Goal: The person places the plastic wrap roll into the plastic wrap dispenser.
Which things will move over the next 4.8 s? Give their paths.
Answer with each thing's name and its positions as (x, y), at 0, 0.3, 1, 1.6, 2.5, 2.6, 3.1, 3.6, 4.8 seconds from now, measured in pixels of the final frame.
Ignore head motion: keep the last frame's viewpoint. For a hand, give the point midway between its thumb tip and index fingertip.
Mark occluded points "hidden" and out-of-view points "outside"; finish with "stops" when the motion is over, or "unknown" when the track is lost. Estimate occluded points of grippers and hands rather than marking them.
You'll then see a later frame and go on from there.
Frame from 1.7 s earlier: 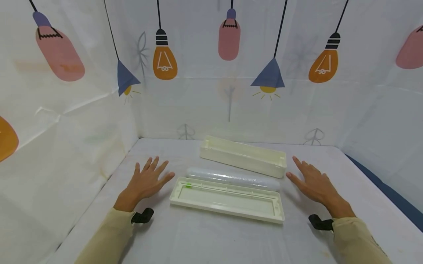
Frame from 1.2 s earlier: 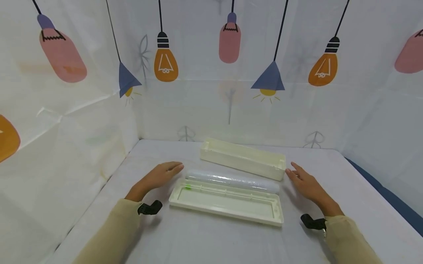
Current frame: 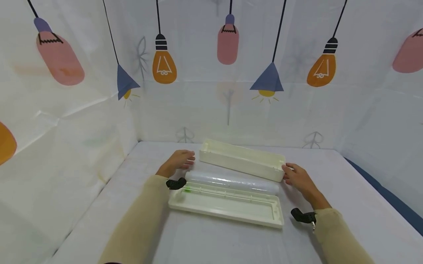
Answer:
cream plastic dispenser box base: (242, 161) (242, 161) (243, 160) (243, 159) (240, 159) (239, 159) (237, 157) (233, 159) (227, 163)
left hand: (193, 154) (195, 152) (201, 150) (201, 151) (197, 150) (197, 149) (194, 150) (188, 156) (183, 162)
right hand: (287, 166) (286, 166) (285, 166) (284, 168) (281, 166) (281, 165) (280, 163) (275, 164) (271, 167)

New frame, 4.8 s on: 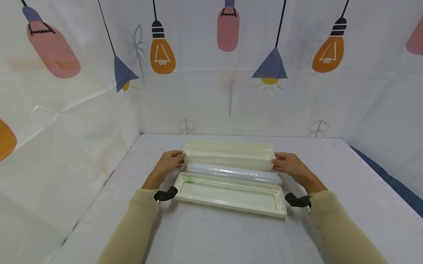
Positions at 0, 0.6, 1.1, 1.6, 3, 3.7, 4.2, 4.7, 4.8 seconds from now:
roll of clear plastic wrap: (234, 173) (234, 173) (234, 173) (234, 173) (233, 174) (234, 167) (233, 164) stops
left hand: (184, 155) (183, 157) (180, 157) (181, 163) (186, 169) (184, 162) stops
right hand: (274, 158) (278, 161) (282, 165) (284, 173) (280, 179) (282, 170) (284, 167) stops

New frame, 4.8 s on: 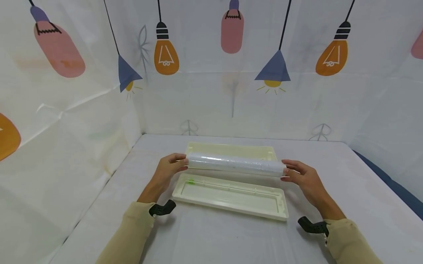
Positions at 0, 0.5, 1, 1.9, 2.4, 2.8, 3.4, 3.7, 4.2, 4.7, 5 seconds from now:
roll of clear plastic wrap: (236, 164) (236, 160) (234, 154) (232, 147) (231, 146) (231, 146) (230, 152) stops
left hand: (187, 161) (187, 158) (187, 150) (189, 143) (189, 143) (189, 143) (188, 145) (189, 149) stops
right hand: (286, 166) (285, 161) (284, 156) (278, 146) (276, 146) (275, 147) (273, 149) (272, 149) stops

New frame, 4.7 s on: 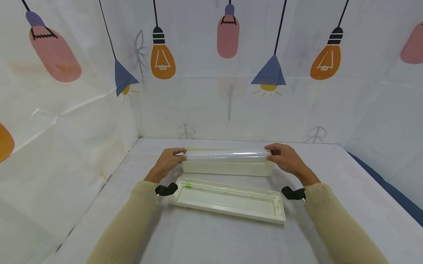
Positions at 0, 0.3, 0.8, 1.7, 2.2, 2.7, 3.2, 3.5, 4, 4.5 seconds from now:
left hand: (185, 155) (186, 155) (186, 154) (187, 155) (186, 155) (180, 164) (178, 174) (178, 179) stops
right hand: (268, 154) (268, 154) (268, 154) (269, 153) (272, 151) (280, 162) (281, 176) (279, 186) (277, 195) (277, 200)

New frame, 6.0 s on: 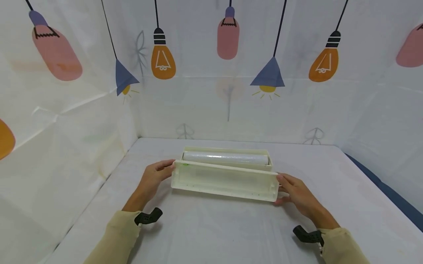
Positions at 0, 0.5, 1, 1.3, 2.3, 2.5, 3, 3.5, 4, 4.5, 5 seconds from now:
cream dispenser lid with green label: (225, 180) (226, 176) (226, 172) (230, 163) (229, 148) (230, 148) (229, 149) (228, 151) stops
left hand: (174, 165) (174, 163) (174, 159) (177, 154) (178, 145) (180, 146) (181, 148) (181, 155) stops
right hand: (277, 177) (278, 173) (280, 169) (284, 162) (282, 147) (282, 147) (277, 153) (273, 159) stops

